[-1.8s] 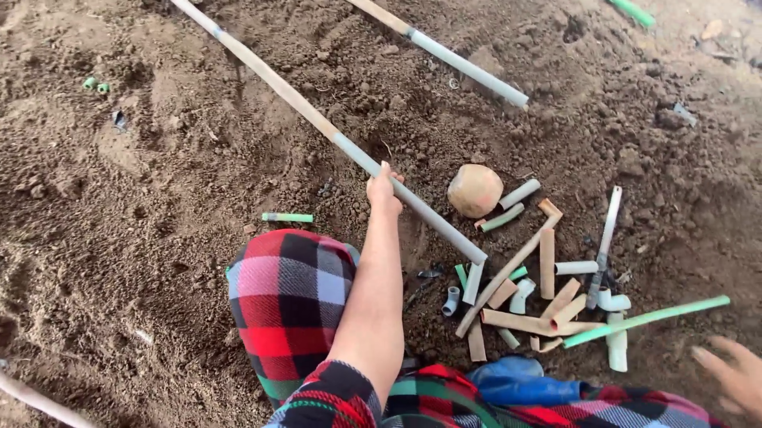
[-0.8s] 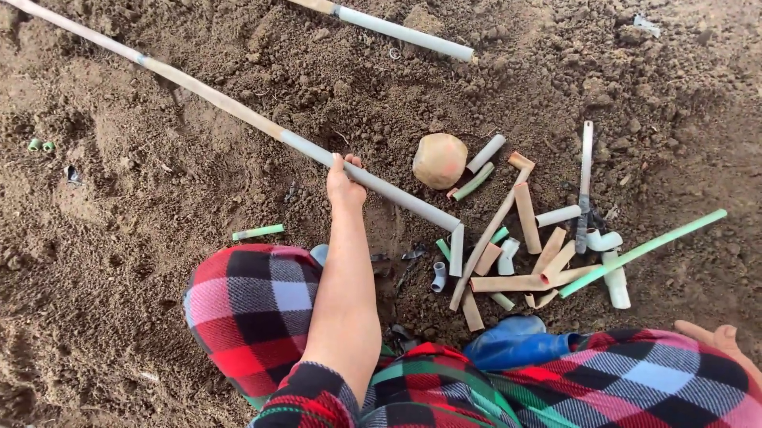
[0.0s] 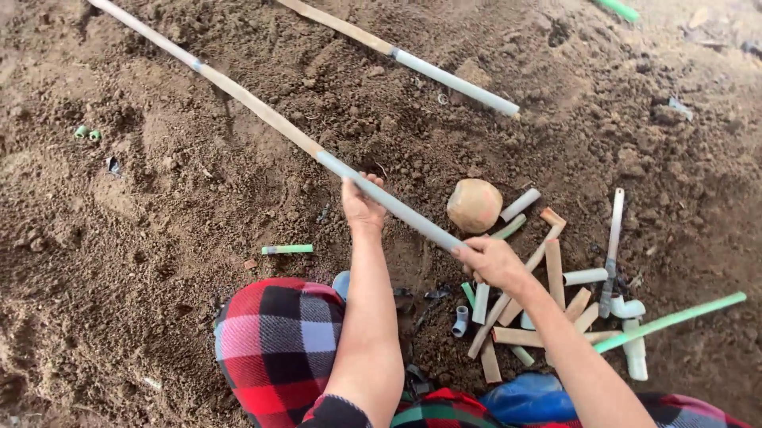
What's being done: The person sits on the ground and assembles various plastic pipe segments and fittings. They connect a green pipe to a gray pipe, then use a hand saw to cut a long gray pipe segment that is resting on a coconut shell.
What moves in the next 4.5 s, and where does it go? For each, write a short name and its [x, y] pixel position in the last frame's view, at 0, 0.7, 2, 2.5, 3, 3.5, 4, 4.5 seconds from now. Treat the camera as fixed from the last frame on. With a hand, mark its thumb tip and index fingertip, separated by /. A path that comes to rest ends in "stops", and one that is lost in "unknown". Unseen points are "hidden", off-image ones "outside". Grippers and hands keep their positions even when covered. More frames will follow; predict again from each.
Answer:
long gray pipe joined to tan hose: [324, 158] [348, 170] [391, 184] [408, 177] [408, 168] stops
left hand: [345, 174]/[359, 172] [325, 162]/[337, 157] [379, 182]/[382, 178] [417, 181]/[422, 189] [439, 190]/[437, 196] [448, 189]/[445, 193] [453, 186]/[445, 189] [450, 190]/[445, 196]
right hand: [455, 248]/[456, 254] [501, 297]/[510, 278] [555, 287]/[551, 262] [553, 256]/[547, 239] [537, 237]/[547, 212] [584, 306]/[587, 295] [537, 314]/[535, 316] [563, 317]/[589, 331]

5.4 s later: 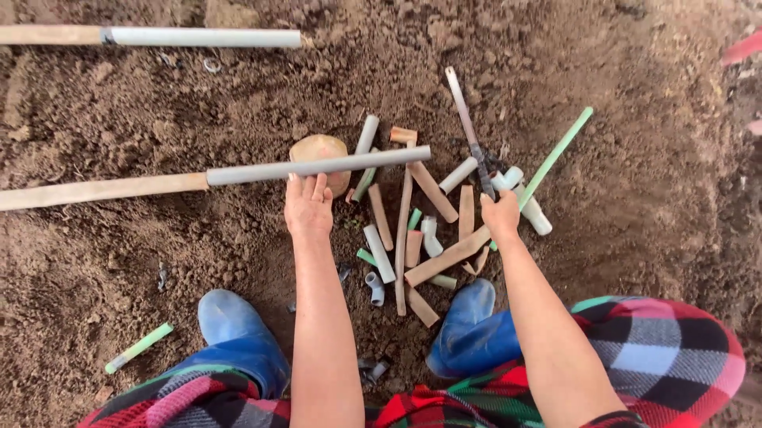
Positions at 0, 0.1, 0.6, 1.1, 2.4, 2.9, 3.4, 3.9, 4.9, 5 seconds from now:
long gray pipe joined to tan hose: [214, 177] [215, 177] [214, 185] [218, 193] [224, 180] stops
saw blade with black wrapped handle: [470, 133] [471, 135] [465, 137] [472, 134] [515, 46] [413, 96] outside outside outside outside
black rubber strip: [497, 160] [496, 163] [486, 160] [485, 163] [479, 153] [490, 145] [473, 70] [470, 130] [587, 80] [591, 77]
left hand: [289, 172]/[290, 177] [291, 173]/[288, 178] [300, 174]/[288, 184] [301, 185]/[289, 197] [300, 129]/[293, 127] [296, 132]/[293, 134] [348, 126]/[343, 115] [445, 125]/[442, 94] [405, 163]/[407, 160] [393, 159]/[396, 157]
right hand: [484, 193]/[504, 192] [484, 194]/[502, 195] [480, 179]/[477, 179] [464, 193]/[468, 183] [485, 107]/[483, 114] [449, 124]/[443, 113] [468, 68]/[465, 63] [481, 73]/[485, 69] [639, 47]/[640, 50] [642, 43]/[640, 48]

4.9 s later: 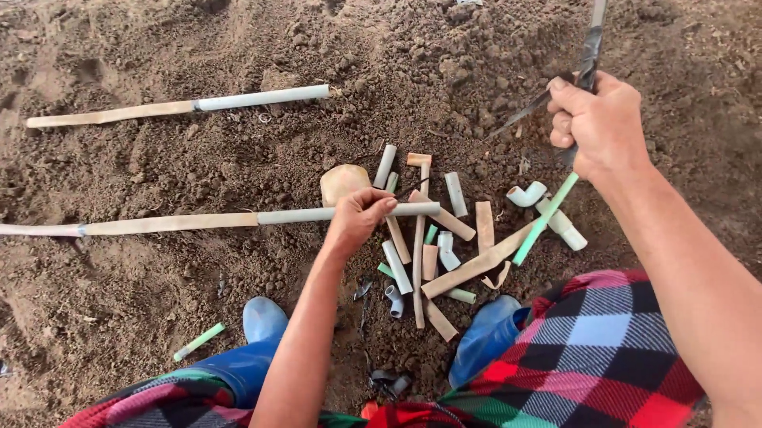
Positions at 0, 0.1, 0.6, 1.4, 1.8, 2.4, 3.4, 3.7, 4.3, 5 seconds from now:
saw blade with black wrapped handle: [594, 30] [608, 28] [581, 52] [361, 121] [379, 106] [446, 113] [375, 159] [363, 161] [385, 136] [356, 118]
black rubber strip: [518, 117] [524, 114] [483, 132] [412, 206] [412, 205] [428, 191] [427, 214] [416, 204] [410, 184] [407, 187]
left hand: [393, 202]/[397, 200] [384, 200]/[388, 198] [375, 190]/[371, 185] [404, 212]/[404, 199] [404, 197]/[403, 181] [410, 224]/[410, 220] [418, 233]/[423, 226] [405, 212]/[404, 207] [407, 189]/[405, 185] [396, 177]/[381, 167]
right hand: [558, 84]/[561, 86] [565, 80]/[565, 84] [550, 100]/[568, 73] [417, 210]/[414, 197] [416, 205]/[414, 189] [438, 171]/[442, 167] [430, 230]/[427, 204] [422, 226]/[420, 205] [416, 209]/[416, 190] [443, 195]/[428, 168]

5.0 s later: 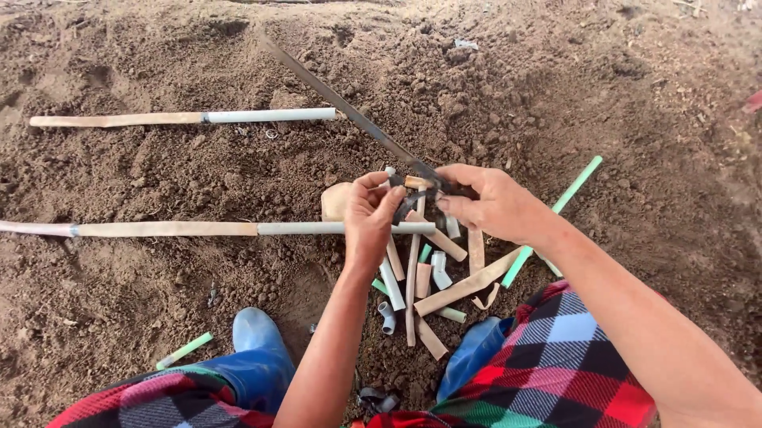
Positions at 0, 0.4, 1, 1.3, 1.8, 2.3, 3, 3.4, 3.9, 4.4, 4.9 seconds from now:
saw blade with black wrapped handle: [369, 128] [431, 99] [357, 168] [353, 166] [361, 168] [363, 173] [364, 166] [363, 160] [361, 164] [361, 170] [371, 152]
black rubber strip: [411, 196] [346, 173] [415, 207] [419, 205] [423, 201] [412, 191] [419, 195] stops
left hand: [400, 187]/[386, 178] [348, 173]/[339, 171] [419, 199]/[406, 191] [421, 205]/[412, 197] [425, 211]/[426, 206] [417, 194]/[416, 205] [425, 199]/[423, 211] stops
right hand: [446, 203]/[433, 179] [480, 178]/[464, 157] [451, 205]/[429, 182] [447, 209]/[425, 186] [443, 205]/[427, 183] [432, 204]/[419, 179] [443, 206]/[429, 182] [444, 200]/[425, 179] [432, 202]/[424, 187] [434, 200]/[426, 188] [443, 207]/[429, 186]

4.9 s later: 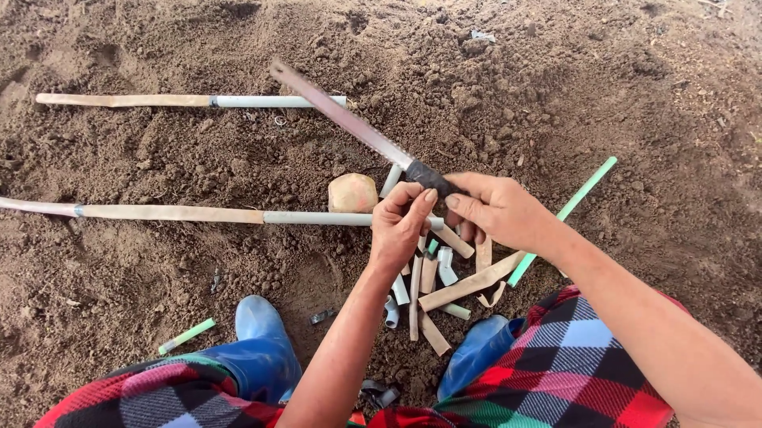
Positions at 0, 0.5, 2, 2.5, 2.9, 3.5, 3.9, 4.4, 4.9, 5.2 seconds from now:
saw blade with black wrapped handle: [381, 143] [415, 114] [375, 144] [376, 141] [371, 159] [391, 117] [417, 109] [362, 198] [354, 270] [361, 223]
black rubber strip: [431, 183] [442, 168] [429, 186] [432, 184] [423, 185] [426, 176] [440, 170] [414, 213] [389, 255] [375, 211]
left hand: [432, 192]/[432, 199] [428, 190]/[432, 184] [423, 195]/[424, 191] [431, 196]/[430, 193] [429, 194]/[426, 197] [416, 189]/[422, 189] [429, 196]/[432, 203] [422, 207]/[420, 217] [397, 234]/[389, 240] [398, 188]/[386, 179]
right hand: [454, 200]/[439, 178] [473, 174]/[462, 151] [448, 197]/[444, 173] [451, 193]/[445, 171] [452, 194]/[430, 173] [452, 186]/[457, 206] [472, 159]/[465, 160] [437, 218]/[432, 212] [411, 269]/[379, 249] [403, 250]/[386, 234]

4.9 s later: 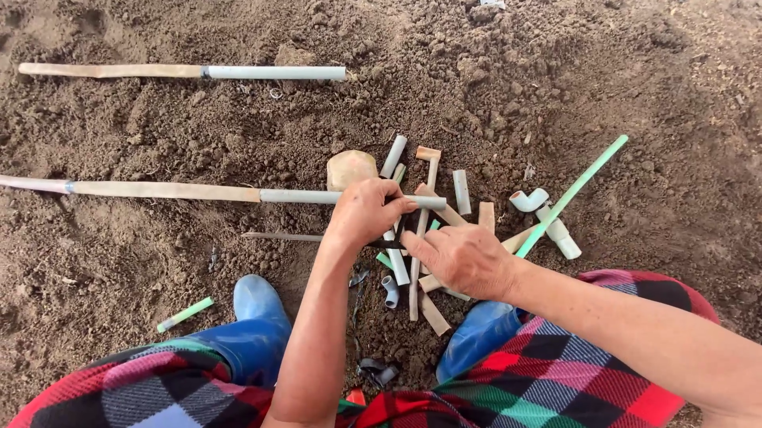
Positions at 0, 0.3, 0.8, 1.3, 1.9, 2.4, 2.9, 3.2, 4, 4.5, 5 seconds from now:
saw blade with black wrapped handle: [363, 243] [372, 194] [388, 111] [394, 104] [393, 110] [392, 101] [389, 118] [390, 123] [387, 131] [391, 104] [398, 98]
black rubber strip: [399, 228] [388, 182] [439, 152] [443, 156] [442, 160] [451, 156] [444, 153] [439, 155] [444, 158] [442, 160] [452, 157]
left hand: [407, 207]/[398, 213] [415, 158]/[402, 147] [447, 178]/[432, 132] [457, 178]/[449, 173] [448, 180]/[432, 170] [449, 172]/[441, 183] [440, 159]/[439, 174] [442, 163]/[439, 178] [443, 167]/[445, 178] [443, 168]/[444, 176] [448, 171]/[447, 165]
right hand: [422, 244]/[391, 222] [414, 224]/[397, 207] [457, 164]/[449, 150] [461, 160]/[453, 158] [461, 166]/[447, 156] [468, 162]/[458, 162] [469, 152]/[459, 159] [458, 174]/[459, 166] [462, 164]/[464, 170] [450, 180]/[455, 203] [471, 155]/[476, 181]

